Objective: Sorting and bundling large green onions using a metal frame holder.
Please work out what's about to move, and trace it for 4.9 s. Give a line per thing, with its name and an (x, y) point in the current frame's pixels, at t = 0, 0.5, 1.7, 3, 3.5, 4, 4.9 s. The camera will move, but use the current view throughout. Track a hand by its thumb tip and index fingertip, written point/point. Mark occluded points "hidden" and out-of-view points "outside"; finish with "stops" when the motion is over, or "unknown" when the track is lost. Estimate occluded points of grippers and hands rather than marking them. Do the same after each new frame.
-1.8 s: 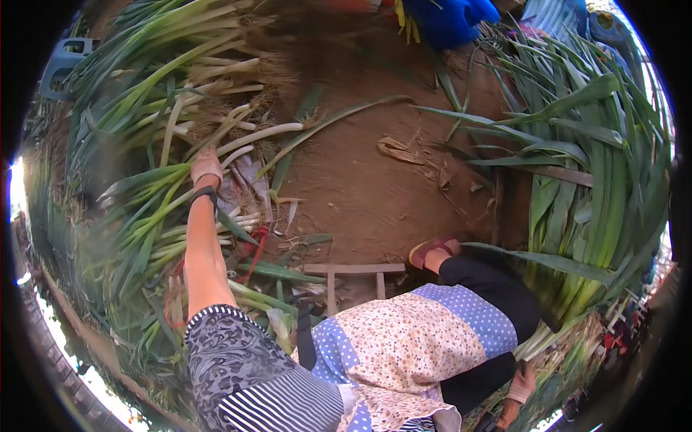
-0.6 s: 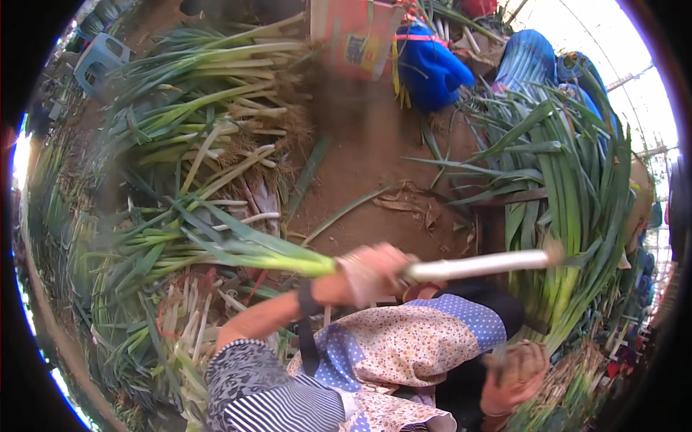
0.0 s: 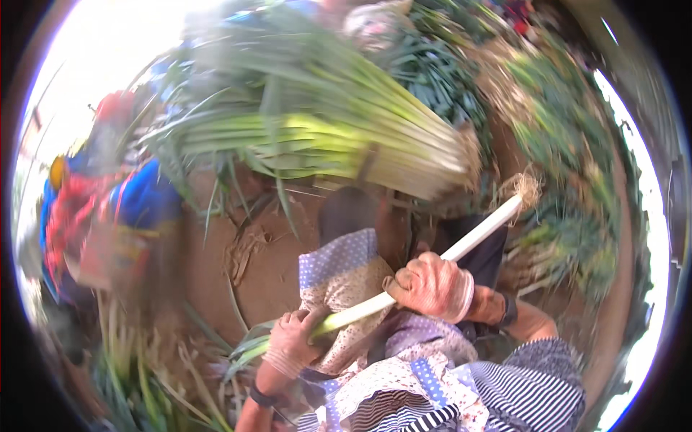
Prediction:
peeled large green onion: (344, 319) (372, 266) (389, 95) (387, 101) (394, 73) (382, 97) (385, 106)
left hand: (325, 341)/(325, 314) (317, 263)/(342, 241) (392, 116)/(390, 92) (398, 135)/(382, 117) (401, 144)/(384, 121) (402, 139)/(389, 120) (404, 130)/(384, 114)
right hand: (406, 289)/(397, 281) (404, 277)/(419, 254) (531, 81)/(537, 76) (486, 33)/(484, 23) (382, 68)/(383, 57) (393, 117)/(384, 106) (451, 139)/(446, 137)

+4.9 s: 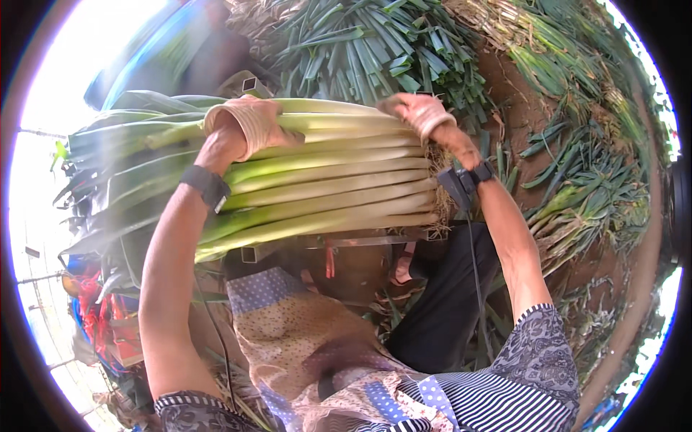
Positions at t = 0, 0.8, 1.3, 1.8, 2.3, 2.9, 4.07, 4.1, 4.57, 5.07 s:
peeled large green onion: (270, 110) (232, 114) (236, 116) (196, 126) (221, 129) (243, 118) (245, 113) (245, 114) (252, 115) (266, 106)
left hand: (297, 139)/(273, 122) (240, 144)/(211, 116) (245, 134)/(216, 128) (157, 117)/(162, 110) (120, 134)/(127, 120) (125, 109)/(118, 94) (250, 126)/(234, 111) (249, 126)/(233, 111) (248, 125)/(233, 111) (249, 120)/(235, 106)
right hand: (389, 106)/(385, 103) (397, 118)/(399, 114) (395, 118)/(399, 117) (394, 119)/(396, 117) (395, 117)/(399, 116) (399, 115)/(401, 116) (397, 123)/(392, 116) (397, 123)/(390, 115) (396, 129)/(386, 116) (421, 111)/(421, 105)

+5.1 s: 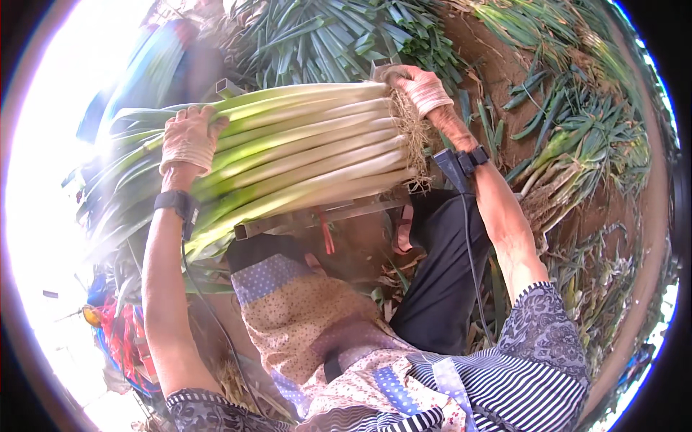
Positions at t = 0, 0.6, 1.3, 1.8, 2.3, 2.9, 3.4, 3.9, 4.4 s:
peeled large green onion: (236, 105) (237, 107) (231, 107) (227, 109) (226, 111) (223, 112) (227, 109) (237, 102) (224, 111)
right hand: (384, 78)/(384, 73) (384, 115)/(380, 103) (364, 99)/(370, 82) (364, 97)/(371, 92) (357, 102)/(367, 91) (368, 108)/(368, 98) (382, 104)/(372, 101) (386, 104)/(380, 99) (376, 117)/(368, 107)

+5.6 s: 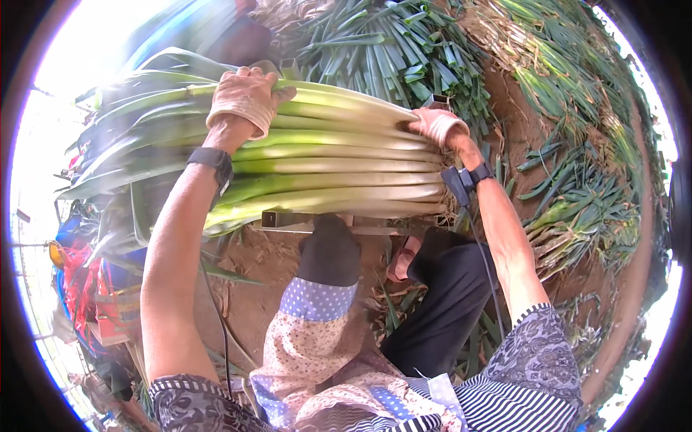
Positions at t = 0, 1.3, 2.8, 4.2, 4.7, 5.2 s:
left hand: (290, 91)/(268, 82) (271, 85)/(254, 82) (270, 84)/(247, 87) (281, 78)/(258, 80) (281, 82)/(258, 83) (276, 77)/(257, 78)
right hand: (406, 125)/(412, 119) (412, 121)/(409, 116) (409, 118)/(405, 107) (394, 110)/(396, 103) (404, 100)/(410, 96) (437, 93)/(438, 89)

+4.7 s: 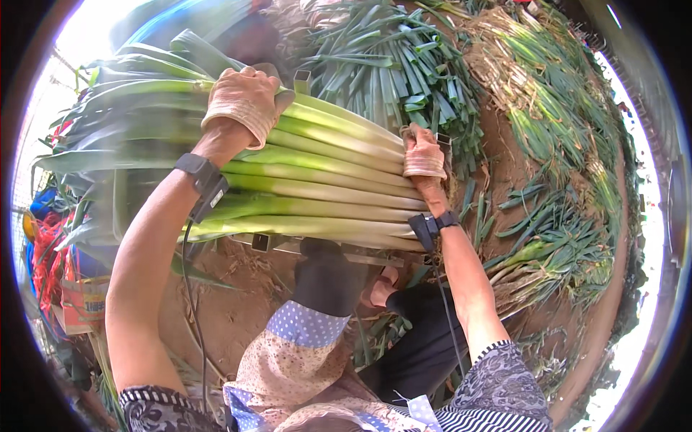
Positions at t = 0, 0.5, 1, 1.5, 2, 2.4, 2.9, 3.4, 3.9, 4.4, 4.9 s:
large green onion with dirty outer skin: hidden hidden hidden hidden hidden hidden hidden hidden (573, 273) (559, 277) (564, 294)
left hand: (289, 95)/(264, 90) (284, 88)/(263, 84) (275, 82)/(267, 67) (478, 232)/(486, 219) (516, 262)/(512, 275) (525, 276)/(519, 287) (530, 285)/(524, 296) (526, 285)/(522, 295) (520, 268)/(517, 279) (516, 258)/(512, 269) (518, 282)/(517, 293)
right hand: (405, 131)/(411, 128) (440, 131)/(441, 126) (422, 381)/(425, 375) (429, 366)/(434, 358) (430, 299)/(432, 298) (427, 285)/(434, 285) (391, 409)/(396, 409) (471, 315)/(471, 310) (468, 258)/(465, 271) (483, 291)/(482, 287) (518, 298)/(516, 290)

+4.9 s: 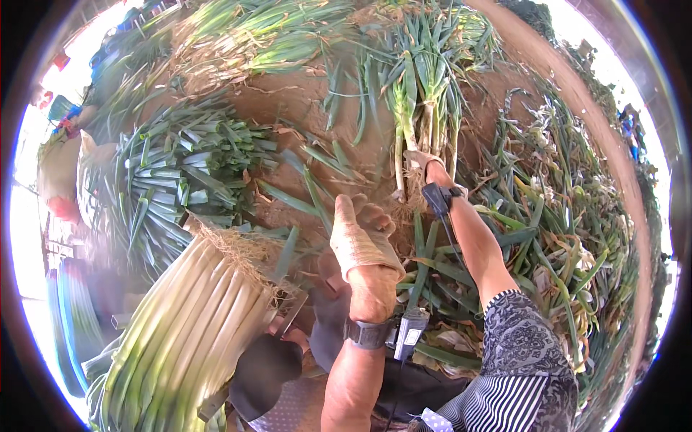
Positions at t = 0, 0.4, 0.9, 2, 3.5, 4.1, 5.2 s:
large green onion with dirty outer skin: (405, 117) (400, 165) (491, 254) (537, 332) (385, 216) (401, 240) (445, 224)
left hand: (340, 198)/(360, 200) (336, 193)/(358, 196) (406, 200)/(418, 214) (381, 186)/(424, 174) (300, 189)/(359, 175) (319, 199)/(389, 200) (407, 182)/(417, 169)
right hand: (411, 153)/(403, 150) (432, 199)/(425, 203) (555, 299)/(538, 292) (505, 355)/(512, 323) (545, 352)/(550, 339) (467, 279)/(462, 266) (446, 210)/(443, 169)

